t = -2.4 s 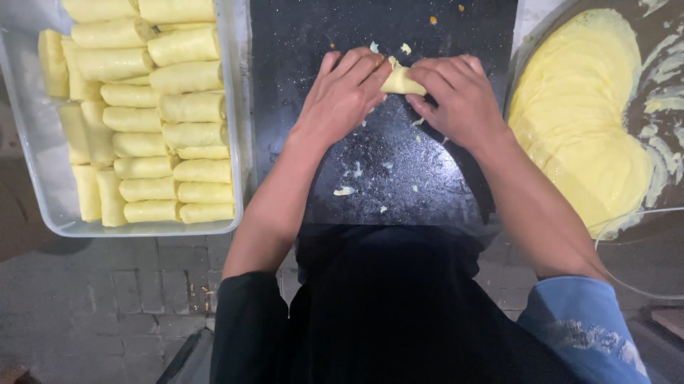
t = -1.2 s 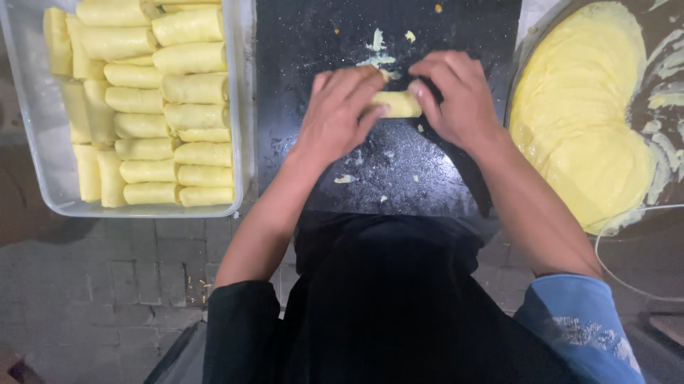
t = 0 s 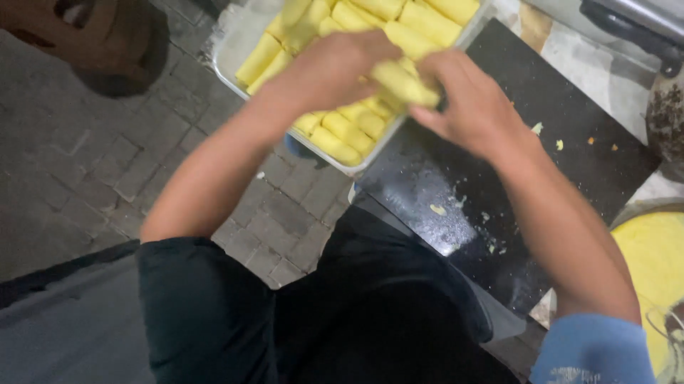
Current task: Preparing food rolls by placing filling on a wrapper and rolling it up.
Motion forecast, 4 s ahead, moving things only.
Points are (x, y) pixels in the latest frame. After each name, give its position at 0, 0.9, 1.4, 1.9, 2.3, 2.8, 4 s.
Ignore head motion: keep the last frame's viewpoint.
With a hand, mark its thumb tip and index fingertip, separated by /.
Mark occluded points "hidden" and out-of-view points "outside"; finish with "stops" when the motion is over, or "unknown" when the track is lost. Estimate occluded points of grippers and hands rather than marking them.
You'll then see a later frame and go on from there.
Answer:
yellow filled roll: (405, 84) (364, 19) (373, 13) stops
left hand: (372, 79)/(402, 62) (354, 8)/outside (368, 37)/(378, 30) (387, 31)/(380, 28) (397, 29)/(396, 32) (472, 65)/(482, 56) (611, 324)/(608, 327)
right hand: (416, 110)/(421, 77) (409, 63)/(405, 48) unknown

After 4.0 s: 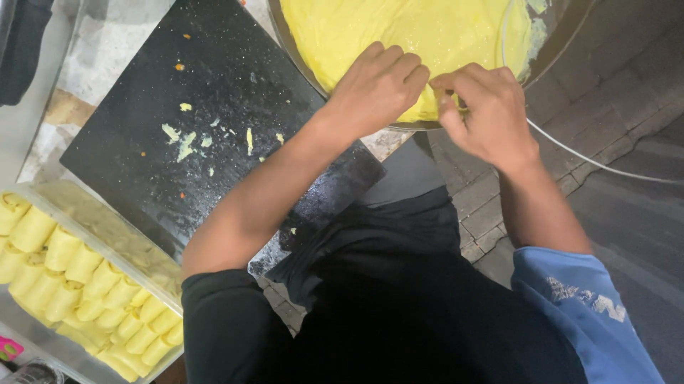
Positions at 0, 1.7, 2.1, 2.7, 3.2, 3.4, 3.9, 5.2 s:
thin round yellow wrapper: (430, 91) (275, 108) (174, 192) (257, 183) (242, 206) (216, 202) (234, 206) (223, 178)
left hand: (409, 74)/(410, 82) (168, 168)/(161, 156) (150, 251)/(130, 262) (211, 184)/(217, 137) (204, 196)/(197, 200) (156, 243)/(154, 237) (158, 214)/(167, 219) (243, 238)/(235, 232)
right hand: (437, 99)/(438, 90) (320, 62)/(317, 43) (193, 148)/(189, 154) (277, 158)/(276, 130) (256, 202)/(246, 169) (246, 191)/(248, 184) (231, 167)/(232, 160) unknown

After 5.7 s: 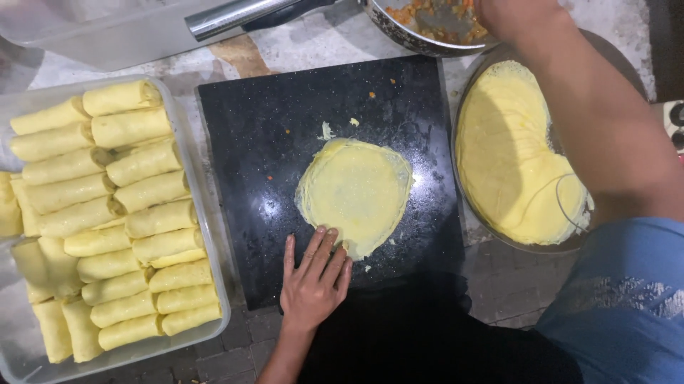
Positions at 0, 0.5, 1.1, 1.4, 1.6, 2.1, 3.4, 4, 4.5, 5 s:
metal spoon: hidden outside (399, 134) (379, 211) (377, 223) (387, 215) hidden hidden hidden hidden
portion of orange vegetable filling: hidden outside (376, 139) (354, 219) (362, 237) (368, 225) (358, 239) (358, 239) (356, 236) (366, 234)
left hand: (349, 258)/(347, 250) (349, 261)/(346, 253) (334, 264)/(331, 254) (333, 257)/(331, 250) (350, 247)/(355, 242) (359, 243)/(362, 233) (360, 252)/(346, 228) (357, 250)/(340, 227) (353, 251)/(344, 223) (370, 249)/(365, 225)

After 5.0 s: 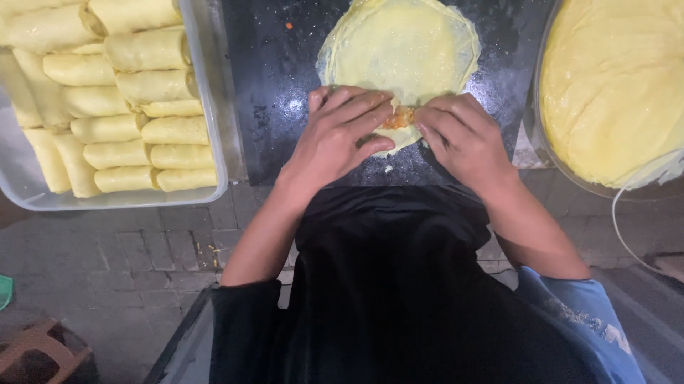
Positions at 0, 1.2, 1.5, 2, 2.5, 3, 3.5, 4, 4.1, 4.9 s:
portion of orange vegetable filling: (398, 117) (384, 113) (384, 113) (384, 113) (384, 113) (384, 113) hidden hidden hidden hidden
left hand: (397, 139)/(398, 108) (375, 148)/(366, 143) (383, 141)/(373, 138) (379, 138)/(371, 136) (378, 146)/(368, 137) (379, 132)/(371, 131) (371, 84)/(360, 83) (389, 110)/(386, 98) (381, 105)/(378, 96) (361, 105)/(363, 100)

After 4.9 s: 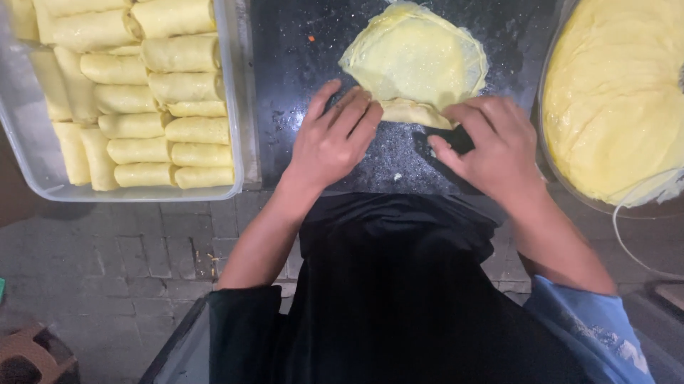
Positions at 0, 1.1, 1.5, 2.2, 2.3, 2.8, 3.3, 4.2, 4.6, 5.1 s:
thin round yellow wrapper: (413, 75) (411, 68) (412, 69) (414, 69) (412, 67) (415, 62) (416, 63) (420, 43) (422, 41) (428, 27)
left hand: (377, 113)/(379, 109) (400, 140)/(407, 126) (397, 128)/(407, 127) (388, 121)/(409, 113) (389, 120)/(412, 110) (415, 72)/(407, 26) (403, 106)/(410, 83) (410, 34)/(402, 30) (412, 13)/(400, 18) (424, 42)/(418, 8)
right hand: (437, 129)/(450, 112) (416, 130)/(415, 117) (419, 92)/(378, 67) (422, 144)/(419, 94) (413, 144)/(419, 99) (433, 82)/(451, 59) (417, 112)/(422, 91) (434, 50)/(433, 37) (428, 54)/(436, 33) (437, 30)/(433, 12)

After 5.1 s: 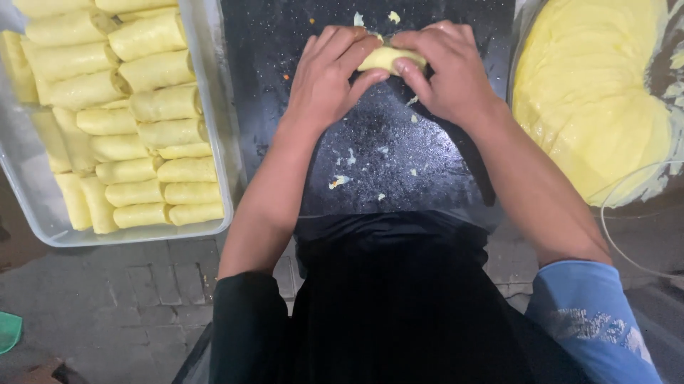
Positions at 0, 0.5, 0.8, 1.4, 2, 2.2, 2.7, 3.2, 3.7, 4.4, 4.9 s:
thin round yellow wrapper: (391, 59) (392, 46) (391, 42) (397, 81) (375, 108) (325, 152) (83, 155) (72, 136) (94, 121) (107, 121) (107, 121)
left hand: (388, 74)/(379, 44) (378, 21)/(371, 6) (388, 48)/(382, 16) (381, 93)/(385, 68) (368, 138)/(367, 101) (309, 182)/(308, 150) (87, 161)/(59, 135) (56, 162)/(34, 106) (77, 124)/(40, 106) (66, 110)/(65, 110) (400, 92)/(402, 77)
right hand: (399, 61)/(395, 44) (419, 24)/(417, 20) (392, 62)/(396, 33) (391, 101)/(397, 64) (383, 127)/(384, 93) (357, 169)/(340, 124) (132, 164)/(103, 141) (116, 141)/(108, 127) (137, 151)/(132, 139) unknown

